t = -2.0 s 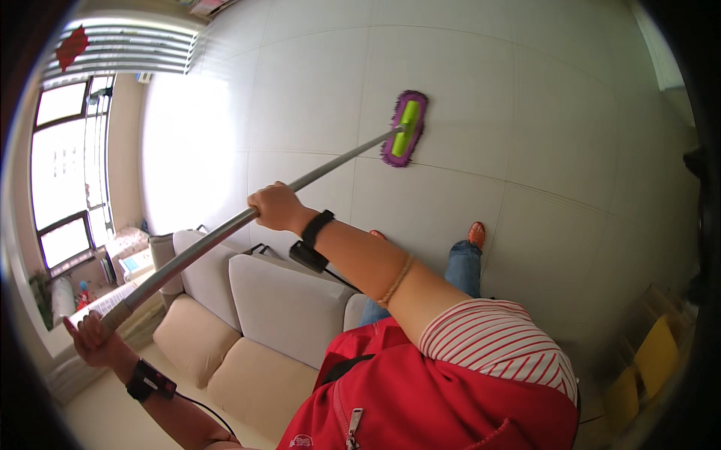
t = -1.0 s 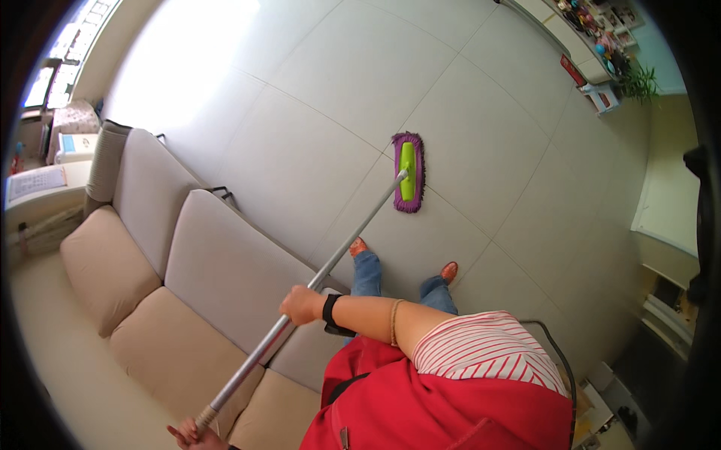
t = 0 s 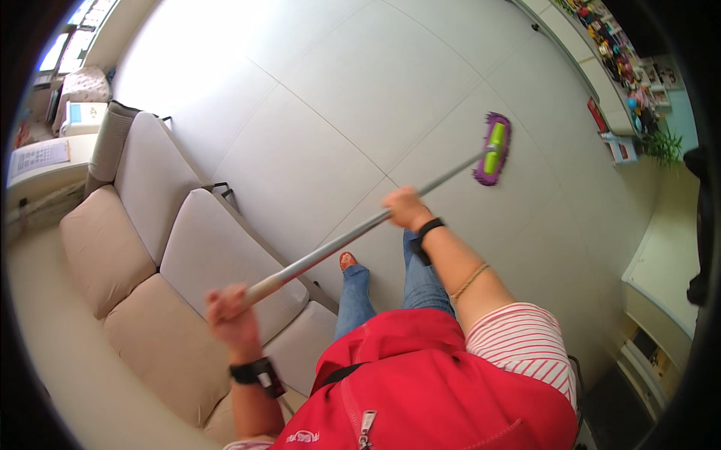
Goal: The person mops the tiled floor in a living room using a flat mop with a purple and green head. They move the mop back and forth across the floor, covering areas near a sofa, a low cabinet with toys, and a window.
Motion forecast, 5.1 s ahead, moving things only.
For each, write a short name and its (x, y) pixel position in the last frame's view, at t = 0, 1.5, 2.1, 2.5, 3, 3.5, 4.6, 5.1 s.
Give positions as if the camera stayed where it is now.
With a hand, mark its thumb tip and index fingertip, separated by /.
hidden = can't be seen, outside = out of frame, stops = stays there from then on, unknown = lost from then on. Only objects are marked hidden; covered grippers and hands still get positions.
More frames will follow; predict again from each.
flat mop with purple and green head: (372, 223) (210, 168) (255, 56) (348, 31) (314, 51) (144, 164) outside outside
left hand: (213, 305)/(212, 299) (106, 320)/(111, 325) (103, 207)/(106, 217) outside/(193, 2) (172, 38)/(183, 28) (85, 333)/(79, 324) outside outside
right hand: (391, 213)/(390, 212) (224, 205)/(224, 206) (240, 98)/(241, 100) (370, 76)/(376, 74) (360, 94)/(364, 90) (163, 207)/(165, 205) outside outside

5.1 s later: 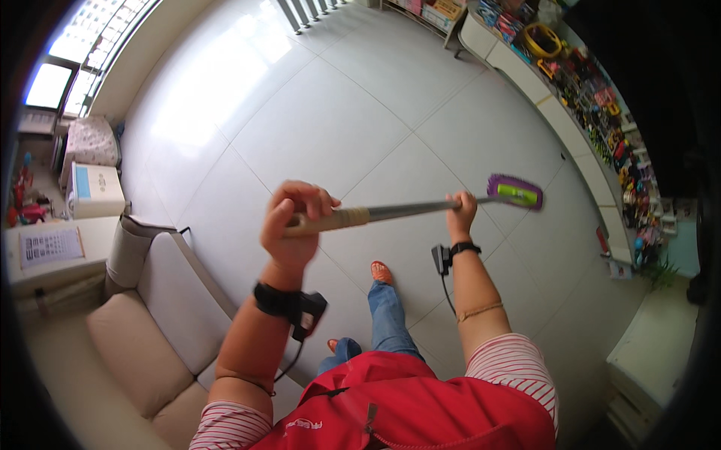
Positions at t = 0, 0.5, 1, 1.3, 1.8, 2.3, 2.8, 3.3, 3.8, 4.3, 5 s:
flat mop with purple and green head: (428, 207) (332, 247) (228, 348) (241, 426) (267, 440) (333, 315) (487, 206) (545, 258) (559, 208) (524, 199) (509, 205)
left hand: (288, 198)/(312, 201) (173, 340)/(186, 333) outside outside outside outside (389, 321)/(407, 307) (545, 247)/(544, 264) (571, 287)/(560, 283) (514, 293)/(500, 289) (496, 297)/(489, 298)
right hand: (446, 196)/(456, 202) (385, 223)/(381, 222) (262, 296)/(261, 300) (263, 387)/(261, 387) (280, 419)/(276, 416) (338, 302)/(339, 298) (471, 190)/(474, 190) (527, 249)/(533, 250) (537, 187)/(545, 187) (514, 182)/(523, 179) (511, 179)/(513, 177)

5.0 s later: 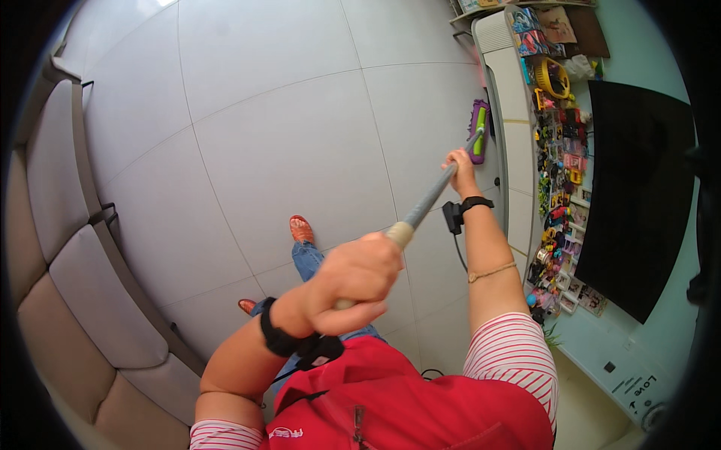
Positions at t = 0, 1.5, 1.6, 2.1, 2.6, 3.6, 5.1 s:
flat mop with purple and green head: (439, 184) (387, 198) (418, 162) (461, 119) (431, 127) (279, 331) (506, 292)
left hand: (382, 309)/(367, 303) (263, 418)/(255, 403) (314, 365)/(294, 356) (447, 201)/(421, 204) (372, 297)/(356, 298) outside (498, 439)/(477, 435)
right hand: (445, 163)/(450, 163) (397, 164)/(394, 164) (419, 141)/(417, 142) (458, 112)/(457, 111) (427, 117)/(423, 115) (264, 354)/(257, 350) (472, 239)/(473, 241)

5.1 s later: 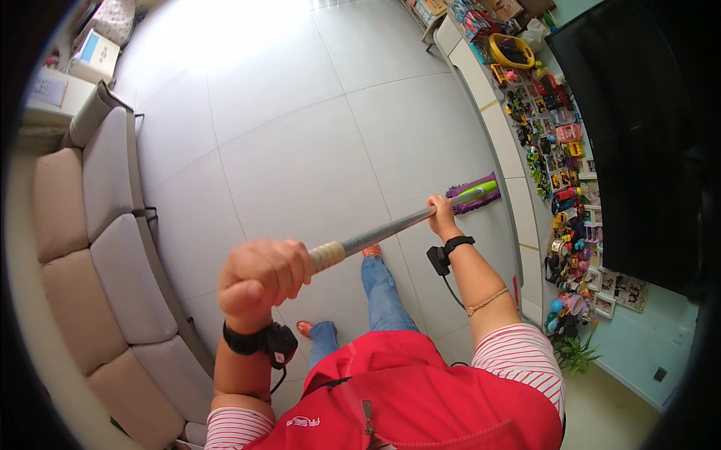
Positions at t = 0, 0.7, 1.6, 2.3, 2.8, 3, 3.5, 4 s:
flat mop with purple and green head: (417, 217) (205, 365) (188, 409) (228, 404) (232, 361) (226, 320) (211, 288) (250, 314)
left hand: (256, 294)/(262, 305) outside outside outside (339, 425)/(339, 421) (310, 361)/(316, 360) (254, 300)/(259, 302) (336, 322)/(340, 321)
right hand: (427, 206)/(428, 207) (229, 384)/(229, 385) (196, 371)/(196, 374) (262, 407)/(259, 406) (262, 358)/(259, 361) (248, 317)/(244, 320) (200, 272)/(197, 277) (267, 315)/(266, 320)

